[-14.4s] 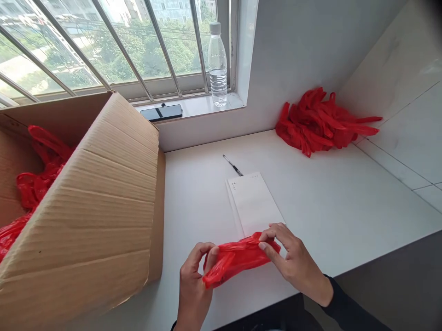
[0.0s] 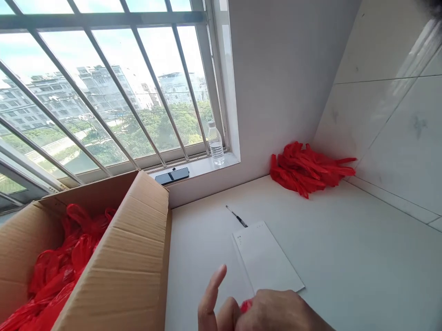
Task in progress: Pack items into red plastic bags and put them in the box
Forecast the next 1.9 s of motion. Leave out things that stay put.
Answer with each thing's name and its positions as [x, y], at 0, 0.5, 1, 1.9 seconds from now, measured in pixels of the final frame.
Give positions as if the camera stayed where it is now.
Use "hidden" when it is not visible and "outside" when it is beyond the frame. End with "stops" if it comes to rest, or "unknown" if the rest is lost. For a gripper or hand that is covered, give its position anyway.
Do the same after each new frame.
red plastic bag: hidden [249, 312] outside outside

